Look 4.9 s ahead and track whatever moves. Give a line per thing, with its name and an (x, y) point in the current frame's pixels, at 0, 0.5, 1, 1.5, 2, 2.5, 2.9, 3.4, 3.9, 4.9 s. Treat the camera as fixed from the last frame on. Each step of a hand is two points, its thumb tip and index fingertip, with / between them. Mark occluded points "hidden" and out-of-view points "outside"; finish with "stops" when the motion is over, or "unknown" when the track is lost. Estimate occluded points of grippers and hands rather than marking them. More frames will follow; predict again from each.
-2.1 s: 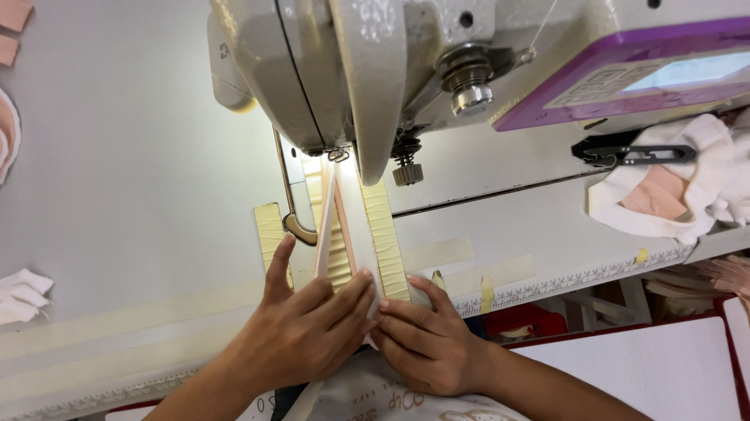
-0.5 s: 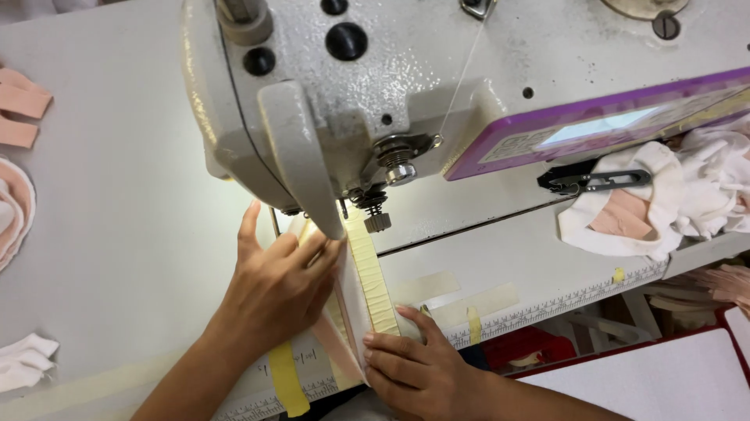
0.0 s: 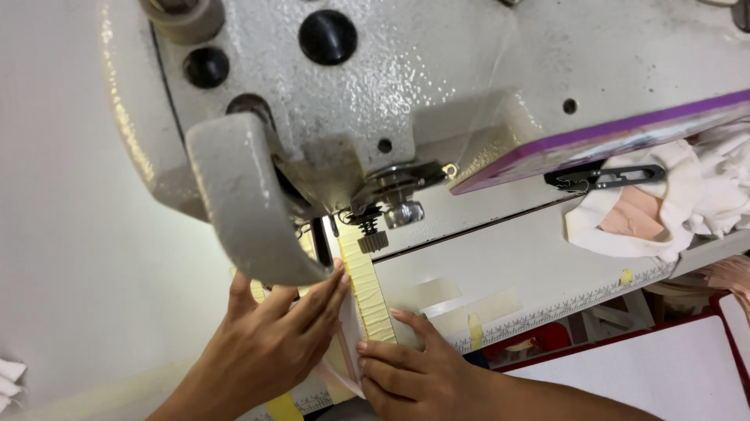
white and peach fabric loop band: (346, 316) (308, 288) (261, 256) (306, 292) (300, 279) (303, 276) (303, 278) (308, 273) (311, 276) (319, 290)
left hand: (331, 317)/(346, 277) (293, 287)/(292, 263) (270, 311)/(273, 314) (345, 404)/(347, 392) (330, 358)/(325, 342) (332, 365)/(333, 349) (328, 350)/(323, 338) (324, 333)/(324, 308) (322, 297)/(323, 299) (330, 279)/(317, 272)
right hand: (362, 391)/(364, 390) (354, 309)/(345, 314) (338, 262)/(318, 250) (343, 383)/(338, 368) (353, 369)/(344, 354) (356, 363)/(343, 344) (357, 360)/(344, 344) (356, 363)/(345, 346) (361, 367)/(349, 349) (359, 368)/(350, 350)

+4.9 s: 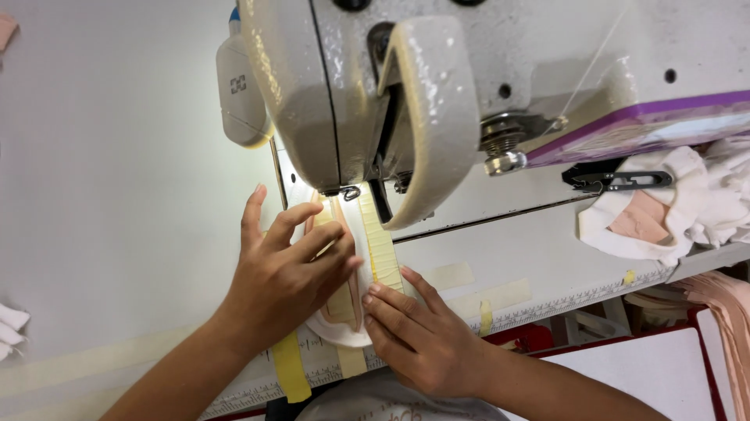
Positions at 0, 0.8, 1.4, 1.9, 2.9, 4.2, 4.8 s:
white and peach fabric loop band: (342, 263) (337, 252) (337, 264) (342, 269) (358, 323) (299, 200) (283, 185)
left hand: (355, 253)/(343, 245) (351, 304)/(361, 289) (335, 241)/(340, 215) (347, 216)/(334, 210) (357, 294)/(360, 290) (335, 213)/(322, 221) (230, 133)/(217, 118)
right hand: (377, 343)/(368, 326) (379, 341)/(369, 324) (378, 343)/(367, 328) (383, 343)/(368, 327) (376, 327)/(375, 322) (366, 242)/(349, 221) (363, 234)/(337, 216)

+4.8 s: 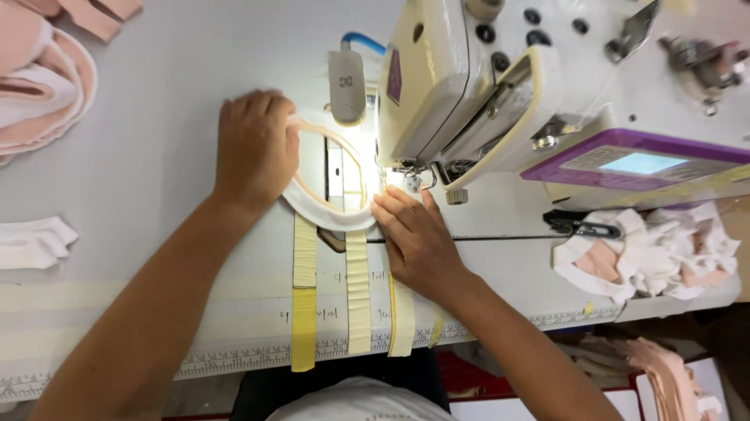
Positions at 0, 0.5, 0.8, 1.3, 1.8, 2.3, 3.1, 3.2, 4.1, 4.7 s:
white and peach fabric loop band: (328, 175) (299, 272) (305, 313) (364, 272) (360, 254) (361, 249) (363, 269) (346, 281) (381, 266) (340, 279)
left hand: (292, 127)/(287, 113) (287, 263)/(326, 244) (282, 250)/(290, 196) (319, 293)/(335, 263) (352, 287)/(327, 244) (282, 242)/(293, 228) (238, 241)/(225, 271) (232, 250)/(236, 255) (370, 303)/(364, 260) (250, 299)/(257, 283)
right hand: (387, 228)/(370, 208) (345, 320)/(325, 253) (347, 285)/(305, 271) (433, 270)/(403, 226) (370, 281)/(363, 267) (426, 260)/(417, 250) (471, 286)/(457, 312) (446, 303)/(437, 314) (407, 303)/(384, 266) (422, 264)/(399, 220)

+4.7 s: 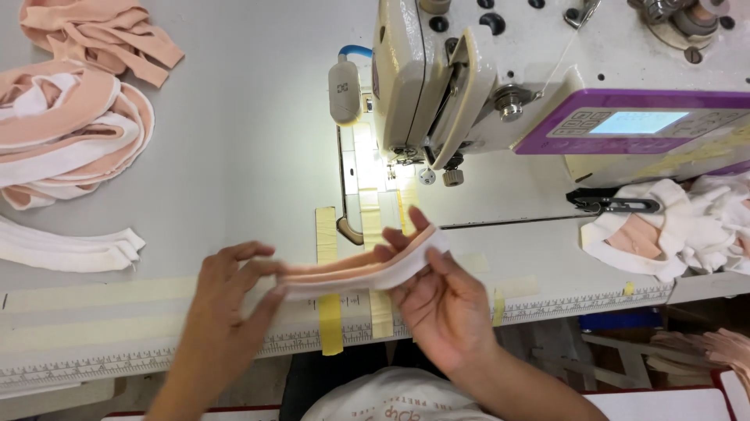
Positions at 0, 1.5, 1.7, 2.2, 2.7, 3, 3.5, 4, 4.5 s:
white and peach fabric loop band: (361, 269) (409, 250) (405, 250) (395, 263) (350, 239) (317, 167) (304, 153) (337, 208) (324, 278)
left hand: (285, 291)/(291, 277) (398, 304)/(421, 302) (335, 240)/(356, 224) (279, 246)/(298, 266) (254, 159)/(246, 183) (234, 94)/(227, 119) (209, 88)/(214, 113) (266, 141)/(263, 133) (313, 295)/(321, 286)
right hand: (433, 249)/(412, 213) (468, 249)/(442, 213) (499, 245)/(457, 211) (509, 258)/(509, 298) (437, 303)/(425, 290) (383, 224)/(377, 217) (397, 204)/(388, 201) (368, 236)/(367, 211) (355, 279)/(347, 265)

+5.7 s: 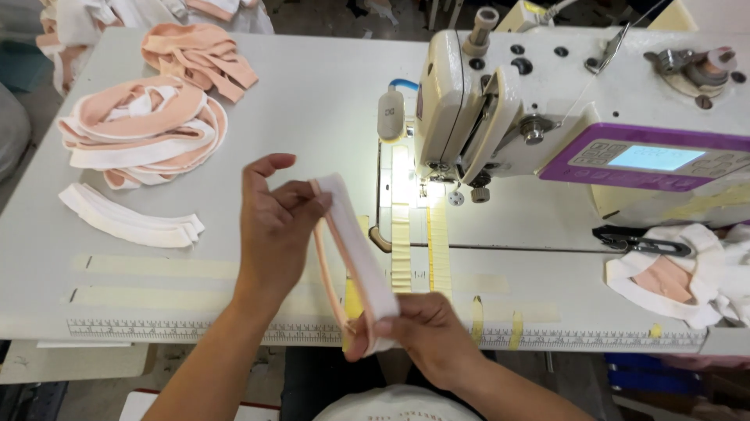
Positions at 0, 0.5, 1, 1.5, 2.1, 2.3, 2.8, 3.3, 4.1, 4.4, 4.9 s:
white and peach fabric loop band: (355, 263) (370, 271) (398, 292) (395, 294) (392, 336) (398, 315) (387, 305) (378, 299) (362, 353) (334, 369) (319, 377)
left hand: (328, 203)/(298, 171) (355, 281)/(366, 228) (398, 317)/(409, 300) (402, 327)/(410, 311) (369, 350)/(385, 297) (372, 344)/(389, 288) (376, 335)/(390, 290) (368, 296)/(390, 263) (373, 366)/(371, 342) (346, 408)/(345, 398) (315, 370)/(316, 368)
right hand: (378, 319)/(362, 323) (381, 328)/(358, 318) (417, 275)/(398, 269) (428, 323)/(429, 283) (445, 341)/(456, 283) (416, 347)/(434, 305) (423, 306)/(401, 271) (408, 311)/(396, 295) (400, 367)/(391, 347) (369, 406)/(365, 393) (333, 384)/(327, 365)

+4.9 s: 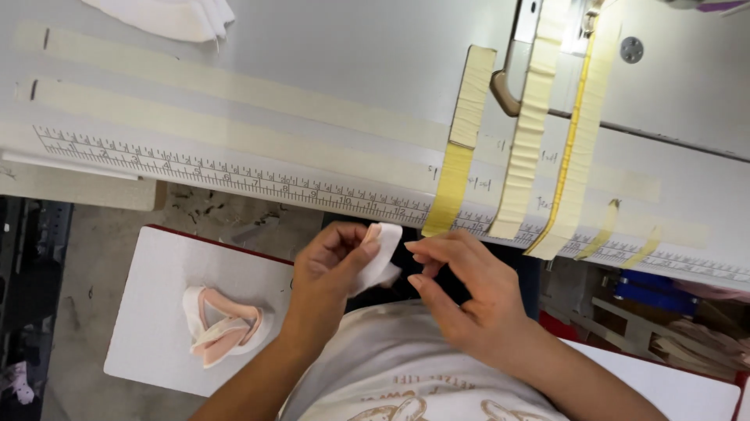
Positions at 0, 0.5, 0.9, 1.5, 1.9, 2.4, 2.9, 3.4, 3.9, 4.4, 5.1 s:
white and peach fabric loop band: (377, 255) (371, 240) (371, 239) (369, 239) (368, 240) (368, 238) (367, 238) (365, 238) (364, 239) (368, 260) (373, 268)
left hand: (374, 247)/(373, 245) (369, 230)/(372, 223) (368, 229)/(370, 223) (366, 229)/(369, 220) (367, 230)/(370, 221) (367, 226)/(368, 223) (368, 225)/(369, 225) (367, 224)/(369, 225) (366, 223)/(366, 228) (381, 271)/(383, 270) (376, 269)/(375, 264)
right hand: (417, 275)/(409, 249) (396, 254)/(382, 227) (399, 253)/(379, 225) (400, 254)/(376, 224) (401, 253)/(376, 225) (399, 251)/(377, 225) (400, 250)/(374, 226) (397, 253)/(374, 228) (402, 253)/(379, 226) (397, 277)/(394, 268) (390, 267)/(388, 255)

